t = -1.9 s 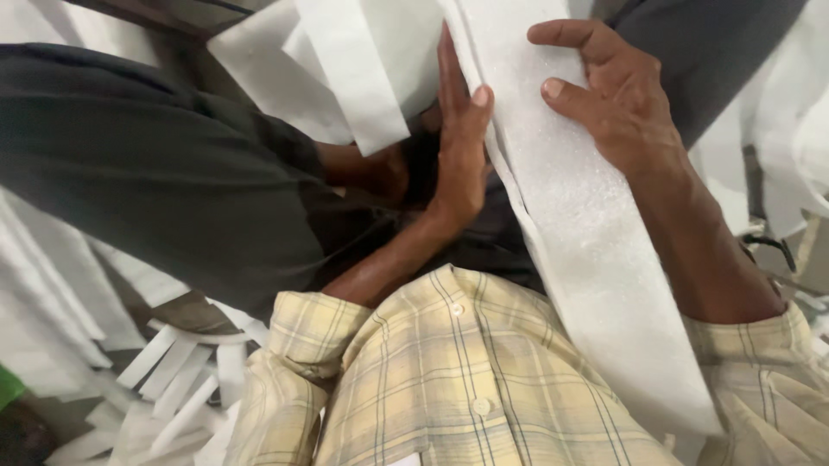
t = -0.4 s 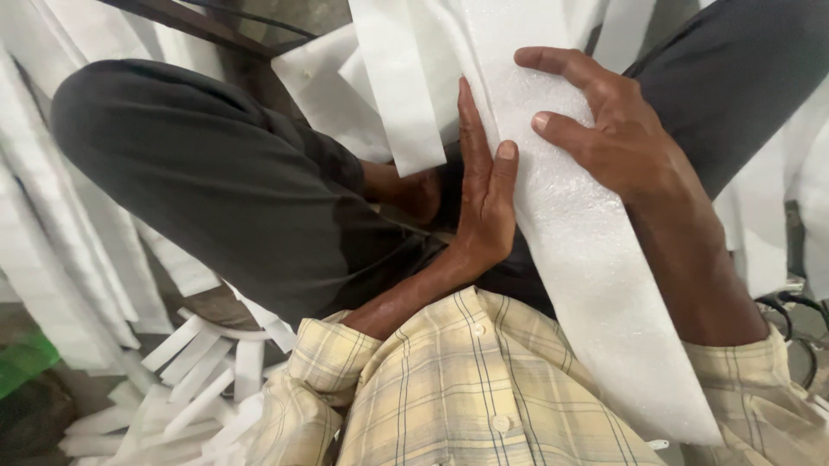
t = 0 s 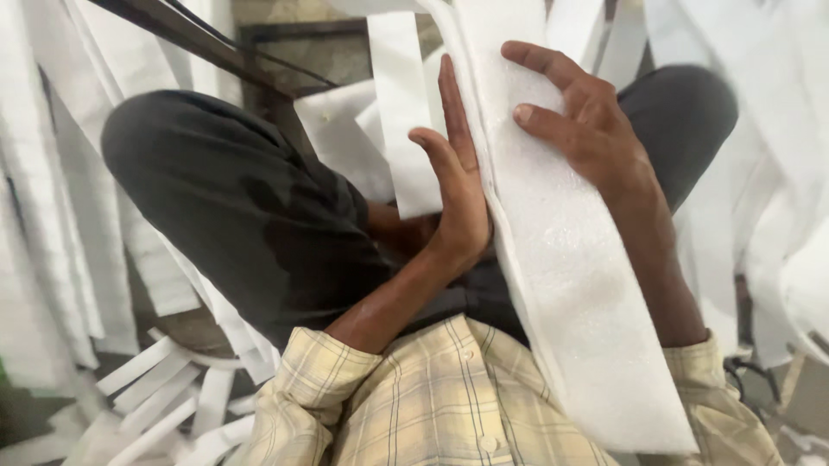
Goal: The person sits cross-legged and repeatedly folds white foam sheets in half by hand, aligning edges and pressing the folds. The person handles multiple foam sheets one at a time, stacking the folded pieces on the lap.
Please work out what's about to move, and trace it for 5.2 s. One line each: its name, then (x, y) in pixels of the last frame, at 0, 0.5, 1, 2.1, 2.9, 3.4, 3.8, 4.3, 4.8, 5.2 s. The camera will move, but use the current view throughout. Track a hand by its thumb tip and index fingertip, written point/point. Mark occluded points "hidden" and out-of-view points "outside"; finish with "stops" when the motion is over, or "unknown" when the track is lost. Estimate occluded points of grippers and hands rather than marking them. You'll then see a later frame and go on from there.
long layered white foam strip: (563, 233) (558, 122) (563, 208) (601, 318) (599, 317) (594, 313) (570, 287) (577, 205) (566, 212) (577, 293)
left hand: (414, 143)/(447, 64) outside (515, 66)/(470, 23) (540, 194)/(498, 137) (565, 240)/(512, 166) (551, 235)/(508, 172) (471, 221)/(467, 137) outside (458, 26)/outside (522, 142)/(480, 91)

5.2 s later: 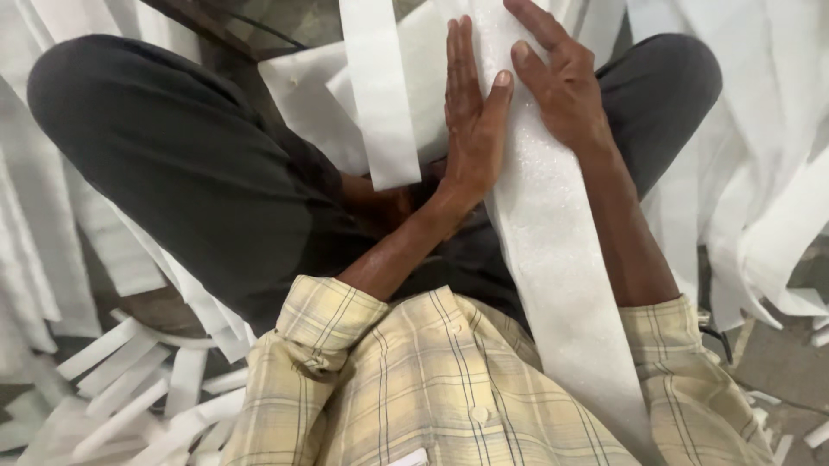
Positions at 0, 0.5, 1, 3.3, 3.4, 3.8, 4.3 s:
long layered white foam strip: (551, 233) (566, 284) (580, 295) (536, 164) (537, 176) (555, 225) (585, 294)
left hand: (503, 78)/(462, 25) (504, 146)/(488, 94) (528, 157)/(502, 93) outside outside (523, 85)/(469, 21) (558, 176)/(526, 119)
right hand: (516, 48)/(512, 3) (574, 159)/(567, 109) (583, 215)/(590, 183) unknown

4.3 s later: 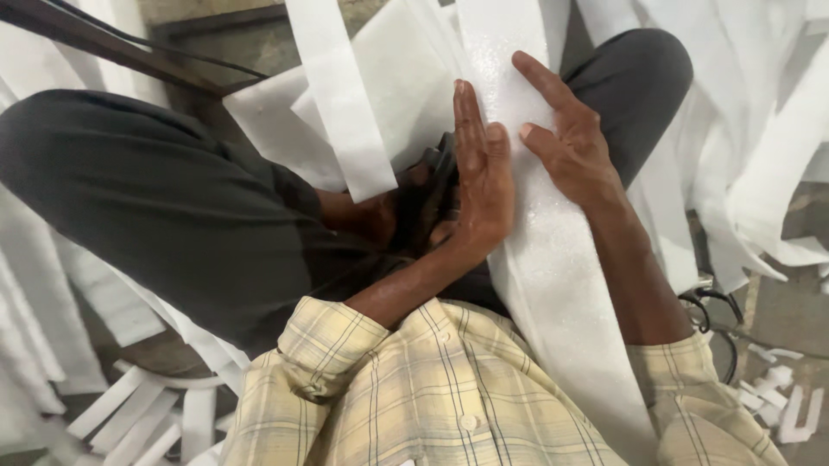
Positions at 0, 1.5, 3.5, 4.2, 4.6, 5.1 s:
long layered white foam strip: (547, 239) (569, 229) (467, 151) (554, 239) (562, 246) (586, 259)
left hand: (495, 127)/(464, 82) (519, 126)/(477, 59) outside (520, 103)/(452, 55) (486, 52)/(438, 16) (527, 132)/(484, 65)
right hand: (526, 130)/(521, 58) (560, 95)/(558, 22) unknown

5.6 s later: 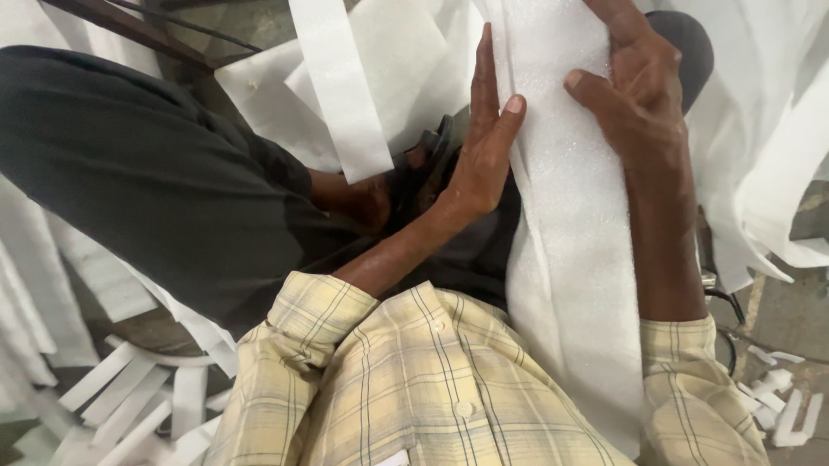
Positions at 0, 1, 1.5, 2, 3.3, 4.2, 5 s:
long layered white foam strip: (576, 220) (523, 176) (482, 92) (485, 129) (639, 159) (633, 123) (620, 163)
left hand: (518, 103)/(483, 42) (417, 109)/(400, 23) outside outside (595, 175)/(587, 78) (613, 27)/outside (584, 135)/(549, 33)
right hand: (574, 84)/outside (486, 41)/outside unknown

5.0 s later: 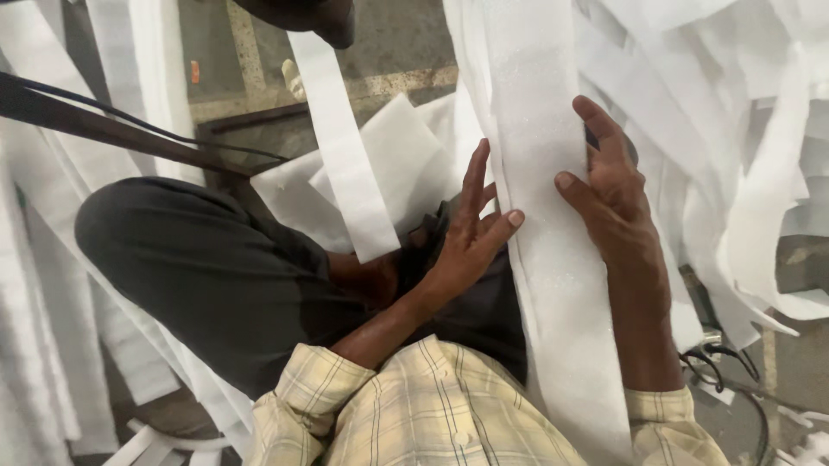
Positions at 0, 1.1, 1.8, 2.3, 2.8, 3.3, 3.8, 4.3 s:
long layered white foam strip: (551, 233) (502, 232) (443, 179) (437, 188) (508, 204) (562, 240) (574, 272) (593, 250)
left hand: (520, 213)/(484, 141) (459, 207)/(420, 153) (266, 97)/(284, 16) (291, 74)/(291, 29) (509, 147)/(434, 77) (519, 208)/(488, 138) (504, 186)/(494, 129) (541, 104)/(519, 61)
right hand: (558, 179)/(580, 106) (493, 144)/(510, 173) (400, 6)/outside (378, 18)/outside (483, 101)/(502, 33) (547, 160)/(564, 105) (559, 190)/(576, 112) (593, 226)/(651, 146)

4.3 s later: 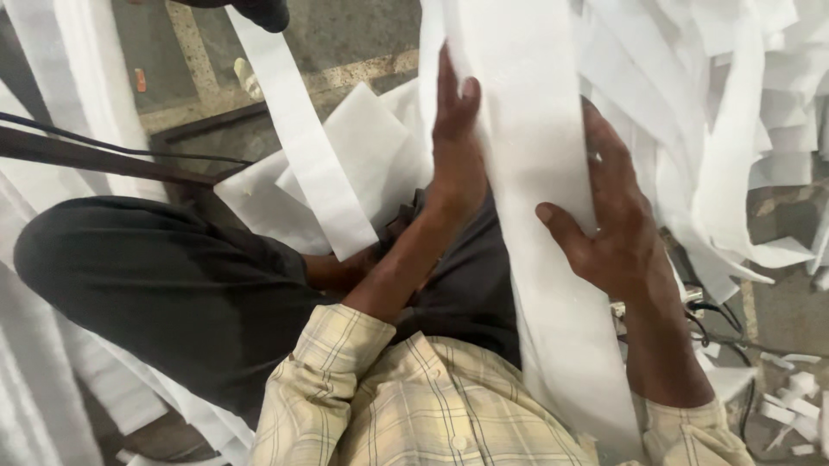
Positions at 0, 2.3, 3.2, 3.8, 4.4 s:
long layered white foam strip: (541, 227) (380, 165) (533, 229) (545, 286) (530, 307)
left hand: (474, 85)/(452, 39) (219, 59)/outside (486, 242)/(468, 151) (491, 228)/(459, 158) (483, 245)/(445, 186)
right hand: (539, 203)/(581, 118) outside (529, 173)/(538, 102) (591, 363)/(584, 354) (534, 212)/(520, 151)

